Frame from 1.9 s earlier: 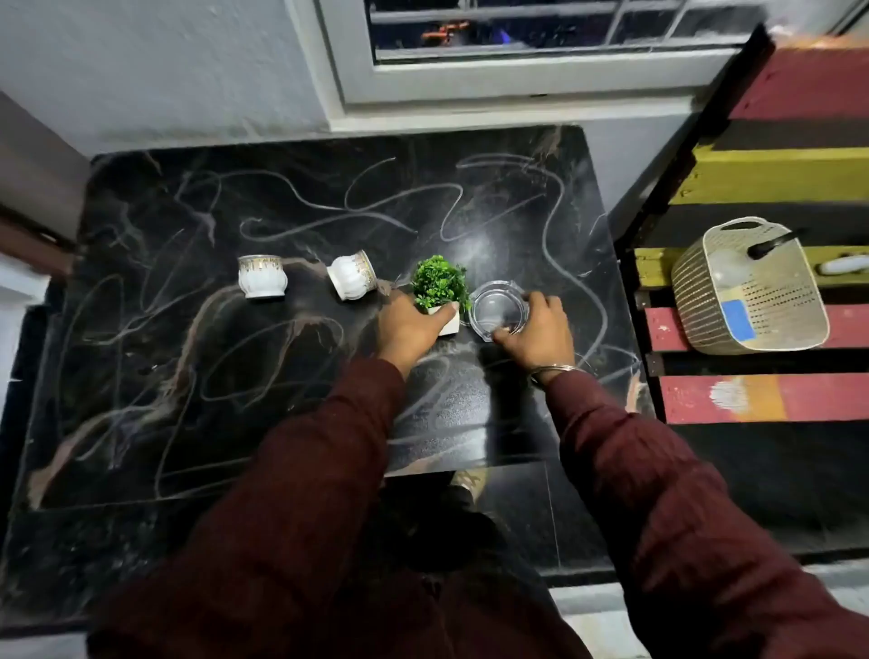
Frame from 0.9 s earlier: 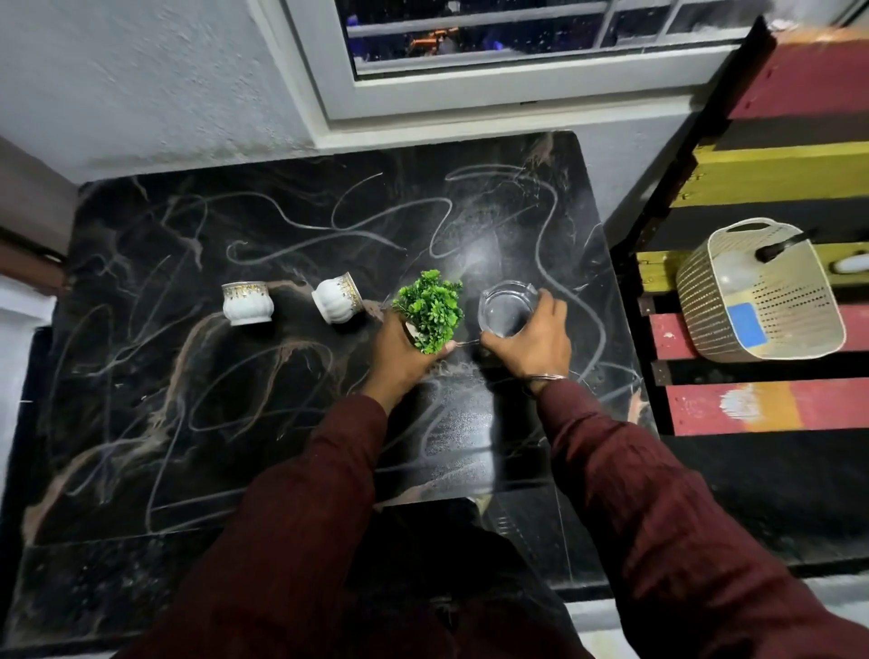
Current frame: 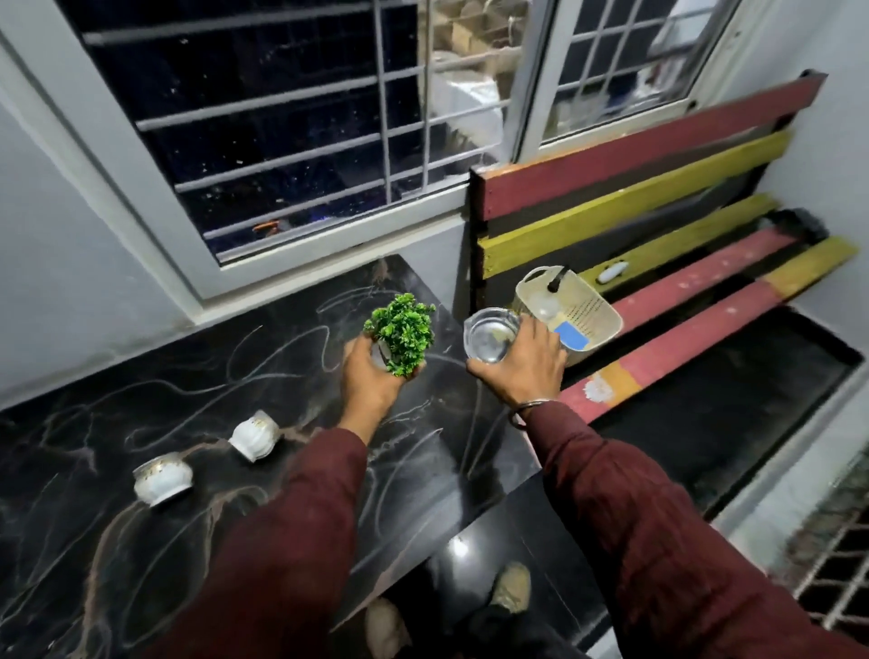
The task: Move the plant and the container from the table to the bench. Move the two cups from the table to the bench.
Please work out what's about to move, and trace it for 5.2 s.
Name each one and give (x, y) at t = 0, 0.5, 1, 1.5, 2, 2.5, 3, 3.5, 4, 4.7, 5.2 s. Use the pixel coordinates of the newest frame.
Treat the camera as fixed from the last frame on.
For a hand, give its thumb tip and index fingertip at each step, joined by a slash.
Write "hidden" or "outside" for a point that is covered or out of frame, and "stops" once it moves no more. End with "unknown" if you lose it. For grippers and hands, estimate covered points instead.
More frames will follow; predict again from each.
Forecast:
small green plant in white pot: (401, 334) (606, 291) (690, 272) (706, 272) (691, 311) (682, 330) stops
round clear glass container: (492, 336) (690, 315) (774, 308) (759, 295) (712, 322) (695, 323) stops
left hand: (433, 362)/(391, 332) (616, 327)/(594, 298) (703, 297)/(673, 278) (719, 288)/(697, 279) (704, 321)/(682, 319) (696, 341)/(675, 331) (674, 331)/(654, 307) (669, 250)/(652, 217) (589, 224)/(564, 169) (305, 411)/(207, 366) (144, 461)/(34, 439)
right hand: (467, 359)/(519, 323) (664, 329)/(705, 316) (750, 314)/(793, 310) (740, 301)/(776, 302) (702, 330)/(723, 322) (685, 329)/(702, 318) (705, 301)/(716, 279) (691, 226)/(702, 197) (615, 194)/(634, 138) (349, 334)/(337, 254) (226, 398)/(211, 323)

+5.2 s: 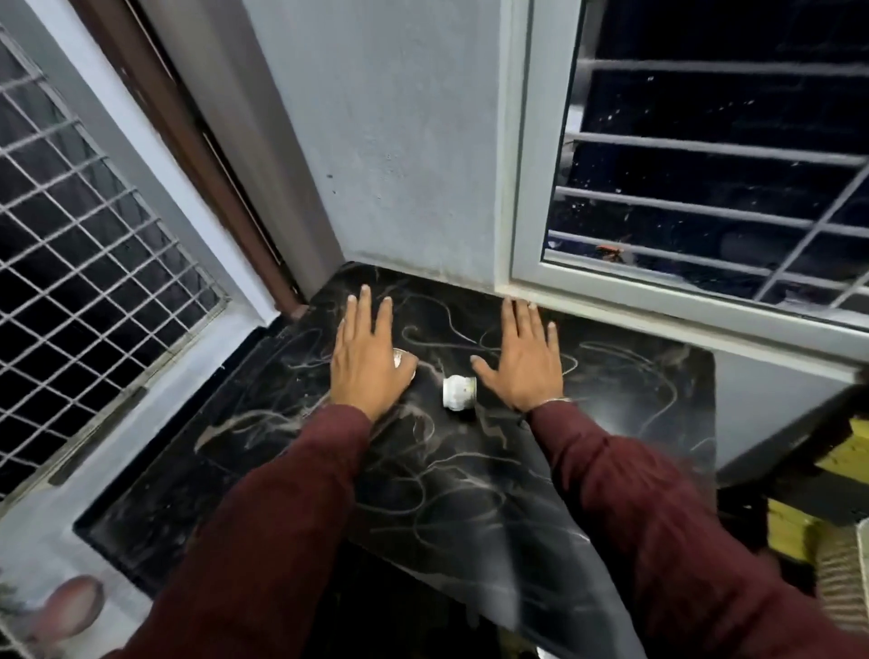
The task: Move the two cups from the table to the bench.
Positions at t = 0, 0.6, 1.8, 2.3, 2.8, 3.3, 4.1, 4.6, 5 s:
white cup with gold trim: (401, 360) (396, 360) (446, 343) (649, 416) outside outside outside outside outside
white cup with gold trim: (459, 393) (453, 385) (507, 375) (756, 488) outside outside outside outside outside
left hand: (407, 351)/(381, 293) (403, 354)/(379, 344) (456, 361)/(446, 317) (658, 452)/(662, 397) outside outside outside outside outside
right hand: (476, 355)/(512, 297) (460, 377)/(496, 390) (483, 371)/(521, 375) (711, 472)/(788, 482) outside outside outside outside outside

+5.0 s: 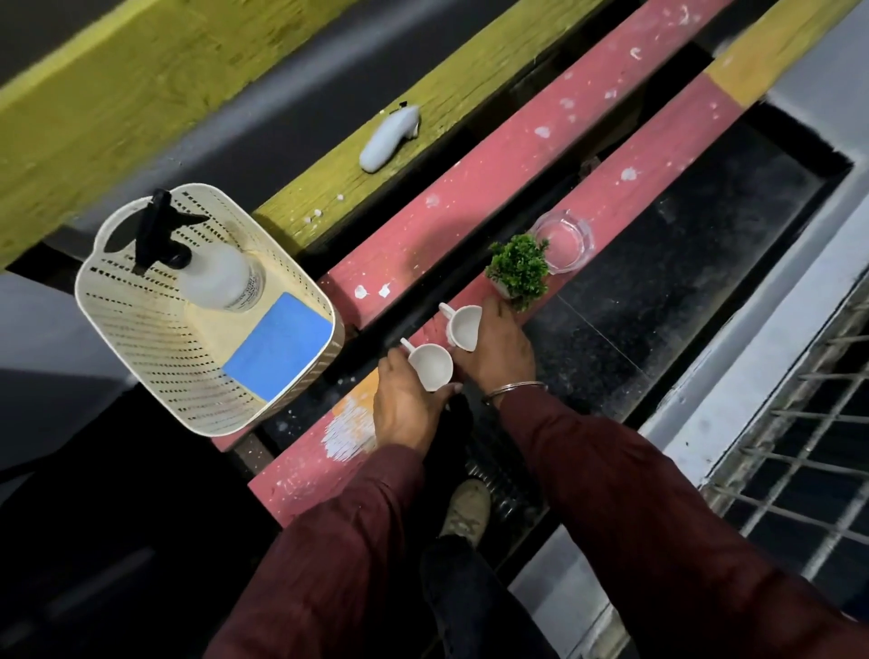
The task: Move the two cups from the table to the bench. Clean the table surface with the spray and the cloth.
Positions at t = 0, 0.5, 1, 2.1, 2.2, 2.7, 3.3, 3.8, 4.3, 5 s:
white cup with gold trim: (464, 327) (447, 322) stops
spray bottle with black trigger: (204, 269) (204, 269) (204, 269) (204, 269) (204, 269) (204, 269) (204, 269) (187, 262) outside hidden
blue cleaning cloth: (278, 347) (278, 347) (278, 347) (278, 347) (278, 347) (278, 347) (251, 348) (266, 354) (95, 326) hidden
left hand: (460, 386)/(412, 360) (394, 370)/(342, 297) unknown
right hand: (445, 346)/(483, 303) (425, 300)/(461, 225) unknown

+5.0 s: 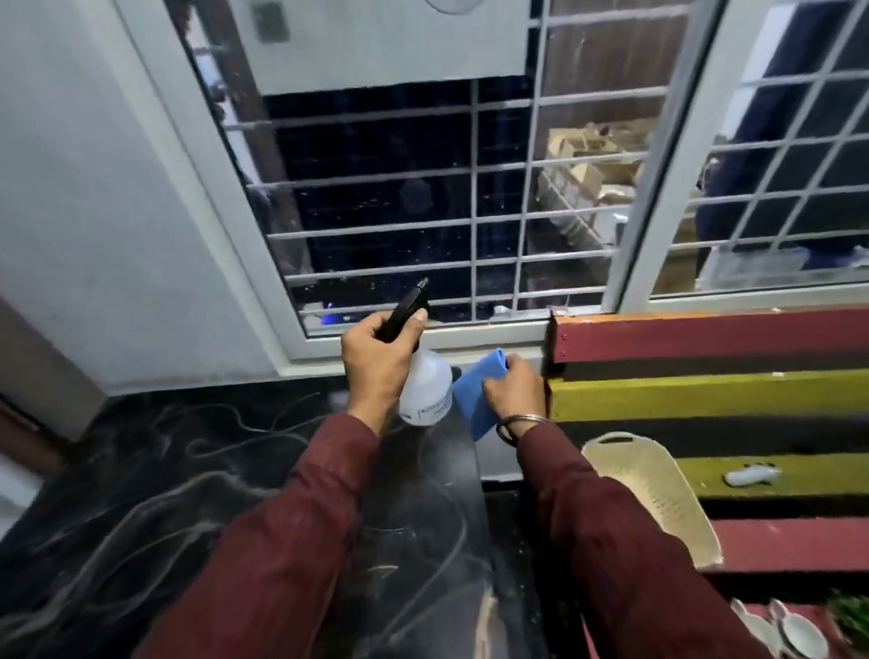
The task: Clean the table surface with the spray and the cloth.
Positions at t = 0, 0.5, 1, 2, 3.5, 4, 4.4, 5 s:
spray bottle with black trigger: (420, 375) (271, 407) (235, 418) (95, 513) outside (14, 472) (48, 454) (38, 456)
blue cleaning cloth: (478, 391) (337, 407) (292, 404) (252, 426) (122, 427) (149, 421) (185, 420) (170, 401)
left hand: (421, 313)/(415, 328) (252, 301)/(248, 323) (230, 338)/(239, 332) (124, 466)/(132, 467) (31, 440)/(37, 444) (39, 425)/(42, 433) (58, 430)/(68, 421) (41, 439)/(54, 434)
right hand: (492, 386)/(493, 379) (334, 421)/(327, 421) (290, 421)/(282, 420) (283, 415)/(291, 410) (162, 420)/(170, 414) (135, 427)/(155, 435) (158, 435)/(197, 416) (156, 418)/(179, 396)

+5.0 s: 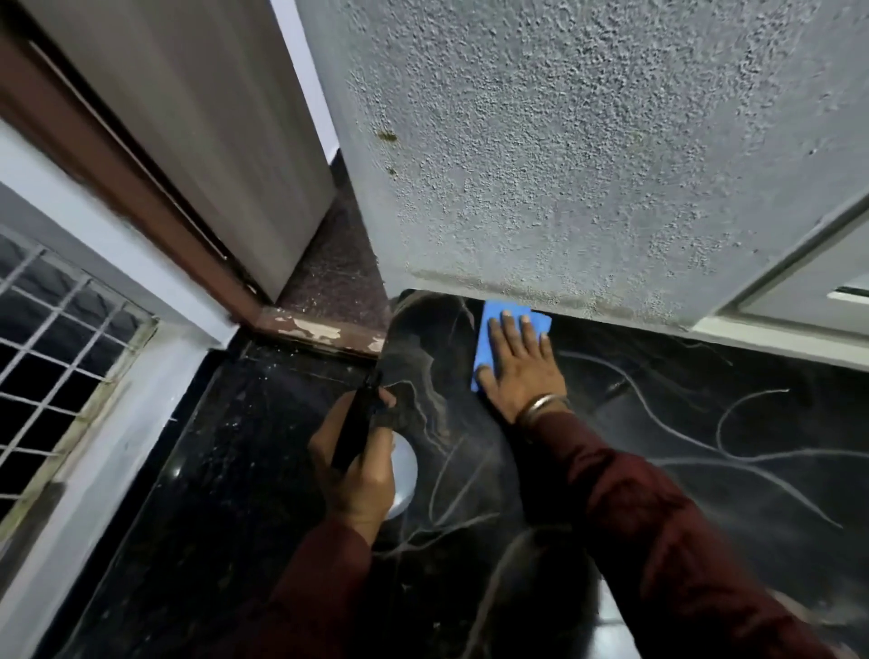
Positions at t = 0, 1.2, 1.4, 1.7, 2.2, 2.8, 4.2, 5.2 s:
spray bottle with black trigger: (380, 459) (324, 479) (333, 483) (323, 499) (284, 544) (280, 556) (538, 483) (606, 485)
blue cleaning cloth: (508, 340) (590, 374) (651, 375) (453, 387) (518, 393) (549, 451) (656, 376) (850, 454)
left hand: (376, 421)/(392, 411) (443, 411)/(442, 418) (449, 421)/(444, 419) (433, 418)/(433, 415) (397, 458)/(400, 436) (405, 478)/(411, 472) (651, 413)/(625, 406) (751, 444)/(728, 419)
right hand: (482, 364)/(497, 321) (567, 409)/(575, 380) (617, 389)/(634, 367) (430, 440)/(437, 400) (484, 425)/(507, 391) (513, 494)/(535, 452) (637, 418)/(626, 383) (804, 484)/(811, 454)

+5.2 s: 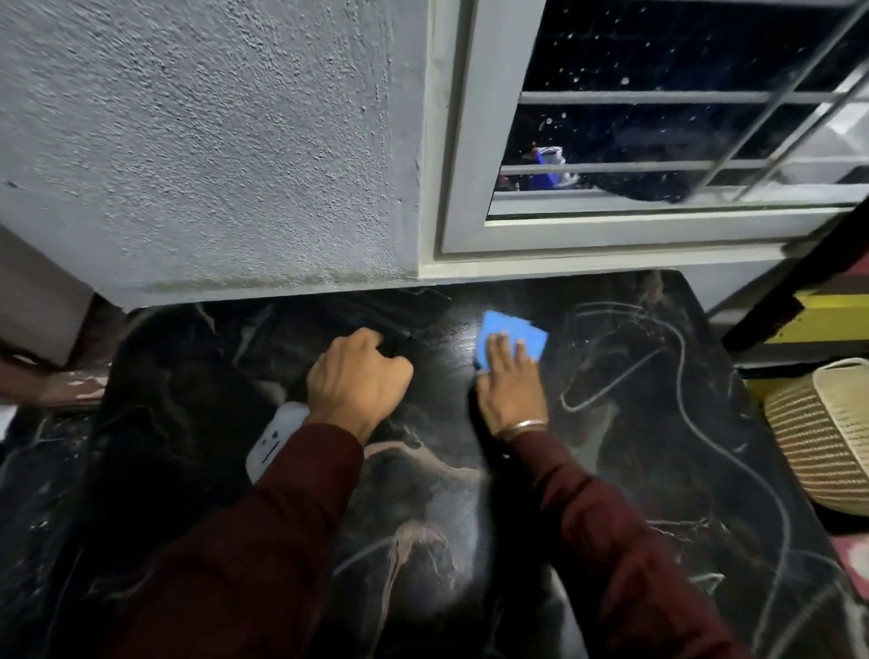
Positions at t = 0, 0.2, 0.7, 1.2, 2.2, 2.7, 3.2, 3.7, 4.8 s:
spray bottle with black trigger: (282, 435) (309, 425) (434, 399) (477, 359) (459, 414) (457, 445) (423, 494) (401, 518) (565, 459)
blue cleaning cloth: (511, 341) (452, 412) (652, 334) (637, 277) (552, 344) (708, 368) (496, 465) (647, 480) (752, 405)
left hand: (388, 358)/(386, 344) (423, 356)/(418, 346) (532, 344)/(519, 341) (557, 301)/(543, 302) (554, 343)/(534, 335) (556, 382)/(543, 378) (536, 426)/(527, 425) (515, 454)/(510, 449) (670, 411)/(653, 406)
right hand: (484, 375)/(497, 351) (456, 465)/(444, 420) (621, 353)/(630, 335) (623, 299)/(621, 275) (535, 380)/(530, 354) (685, 394)/(694, 365) (475, 529)/(467, 480) (604, 508)/(621, 476) (721, 426)/(741, 401)

